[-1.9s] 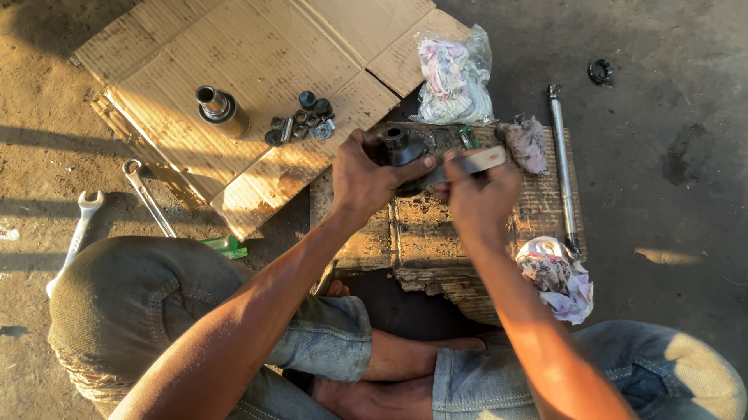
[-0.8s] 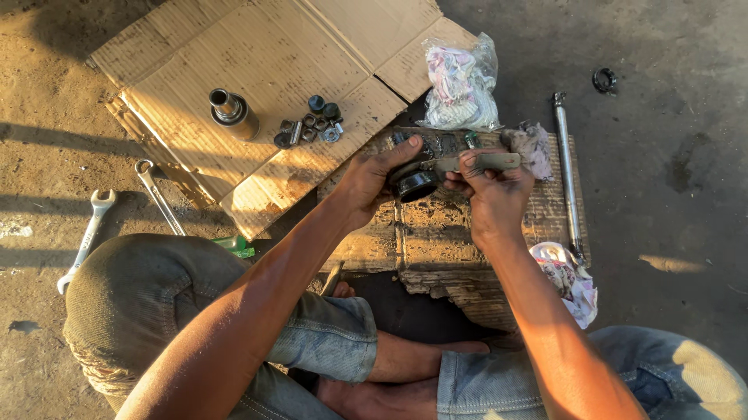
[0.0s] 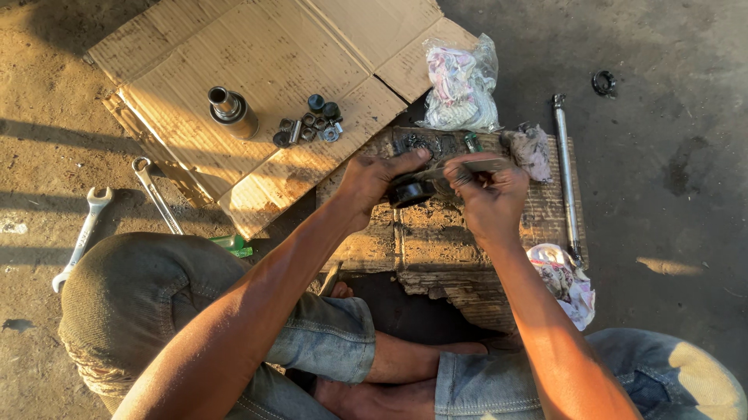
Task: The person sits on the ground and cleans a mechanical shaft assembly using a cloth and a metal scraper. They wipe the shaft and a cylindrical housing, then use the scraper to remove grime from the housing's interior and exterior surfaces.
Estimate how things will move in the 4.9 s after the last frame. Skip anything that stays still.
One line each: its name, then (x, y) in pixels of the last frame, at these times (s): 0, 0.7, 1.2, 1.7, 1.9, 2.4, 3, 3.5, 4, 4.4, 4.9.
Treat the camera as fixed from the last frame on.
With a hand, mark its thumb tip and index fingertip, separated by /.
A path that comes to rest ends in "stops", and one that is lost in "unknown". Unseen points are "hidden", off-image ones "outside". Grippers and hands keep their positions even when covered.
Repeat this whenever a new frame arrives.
black cylindrical housing: (408, 188) (406, 189) (407, 180) (411, 190) (423, 186) (418, 172) (422, 176) (411, 178) (416, 176) (417, 175) (411, 187)
flat metal scraper: (465, 168) (468, 169) (469, 162) (443, 174) (467, 162) (497, 163) (490, 163) (476, 167) (475, 166) (481, 163) (464, 173)
left hand: (426, 158)/(419, 176) (425, 157)/(410, 172) (417, 146)/(415, 165) (423, 161)/(415, 175) (419, 161)/(422, 169) (407, 147)/(418, 153) (408, 148)/(416, 153) (411, 160)/(402, 135) (415, 160)/(399, 138) (409, 154)/(392, 138) (418, 169)/(396, 146)
right hand: (445, 170)/(448, 167) (450, 173)/(454, 168) (457, 159)/(460, 157) (428, 177)/(431, 171) (452, 163)/(456, 157) (488, 159)/(491, 158) (483, 159)/(486, 158) (466, 167)/(469, 164) (461, 165)/(462, 165) (468, 167)/(473, 160) (450, 176)/(452, 172)

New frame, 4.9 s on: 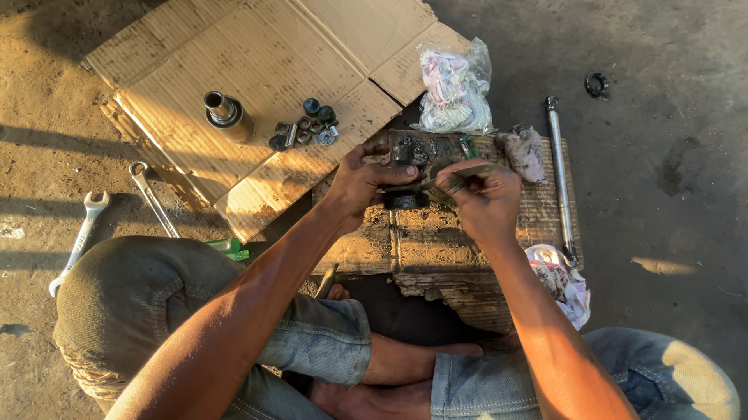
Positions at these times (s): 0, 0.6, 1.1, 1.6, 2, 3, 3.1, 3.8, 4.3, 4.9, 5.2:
flat metal scraper: (456, 175) (471, 173) (468, 170) (445, 176) (463, 169) (431, 185) (433, 183) (463, 171) (455, 171) (471, 164) (470, 169)
left hand: (410, 171)/(388, 149) (398, 155)/(396, 145) (408, 163)/(385, 149) (413, 174)/(388, 155) (406, 154)/(400, 156) (413, 173)/(402, 170) (412, 170)/(404, 169) (406, 169)/(381, 144) (405, 165)/(378, 143) (407, 158)/(408, 169) (404, 156)/(410, 168)
right hand: (442, 178)/(444, 174) (464, 167)/(463, 172) (454, 170)/(458, 165) (434, 179)/(435, 174) (455, 165)/(454, 168) (418, 183)/(420, 182) (420, 182)/(421, 181) (448, 164)/(452, 174) (441, 168)/(445, 171) (458, 162)/(463, 166) (455, 167)/(456, 166)

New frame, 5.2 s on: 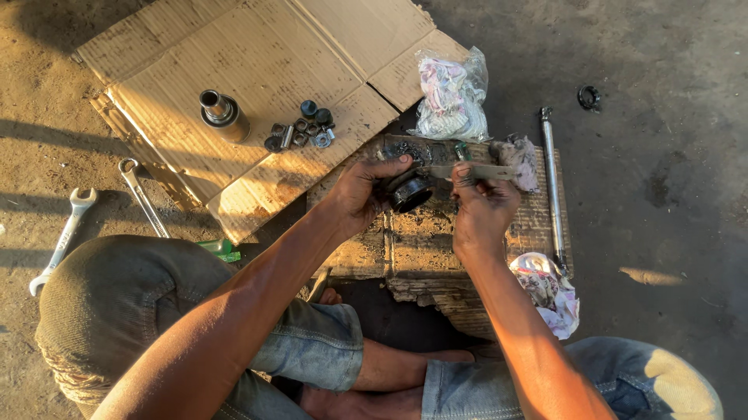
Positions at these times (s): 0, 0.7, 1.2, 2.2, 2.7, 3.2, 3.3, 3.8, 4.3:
black cylindrical housing: (406, 189) (406, 191) (400, 194) (397, 198) (397, 205) (399, 202) (395, 206) (385, 184) (384, 185)
flat metal scraper: (472, 171) (464, 168) (459, 172) (445, 176) (424, 189) (429, 193) (416, 202) (469, 163) (476, 162)
left hand: (407, 156)/(413, 169) (415, 164)/(409, 174) (410, 171)/(408, 178) (409, 168)/(388, 167) (415, 179)/(394, 189) (417, 173)/(393, 183) (414, 183)/(383, 189) (389, 146)/(394, 158) (394, 150)/(394, 163)
right hand: (457, 169)/(459, 168) (447, 171)/(452, 165) (440, 175)/(441, 174) (434, 175)/(437, 170) (416, 187)/(414, 185) (420, 187)/(416, 185) (415, 196)/(407, 194) (454, 159)/(457, 161) (459, 159)/(459, 164)

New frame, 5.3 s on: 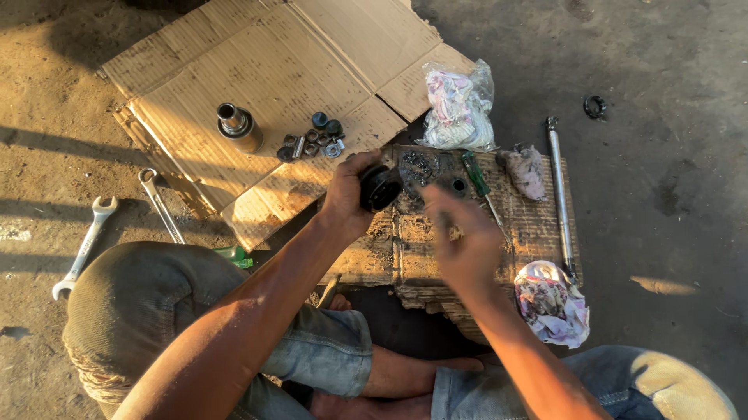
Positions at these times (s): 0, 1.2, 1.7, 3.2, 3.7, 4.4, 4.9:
black cylindrical housing: (378, 188) (375, 187) (376, 187) (397, 210) stops
flat metal scraper: (442, 210) (434, 192) (433, 218) (426, 213) (425, 207) (436, 210) (426, 214)
left hand: (375, 151)/(380, 160) (385, 165)/(351, 154) (387, 167)/(353, 150) (419, 164)/(407, 183) (416, 153)/(408, 177) (417, 153)/(410, 159) (419, 159)/(402, 161)
right hand: (429, 213)/(424, 194) (433, 209)/(435, 205) (427, 220)/(425, 212) (425, 214)/(425, 208) (423, 208)/(427, 205) (453, 220)/(428, 204) (425, 223)/(425, 212)

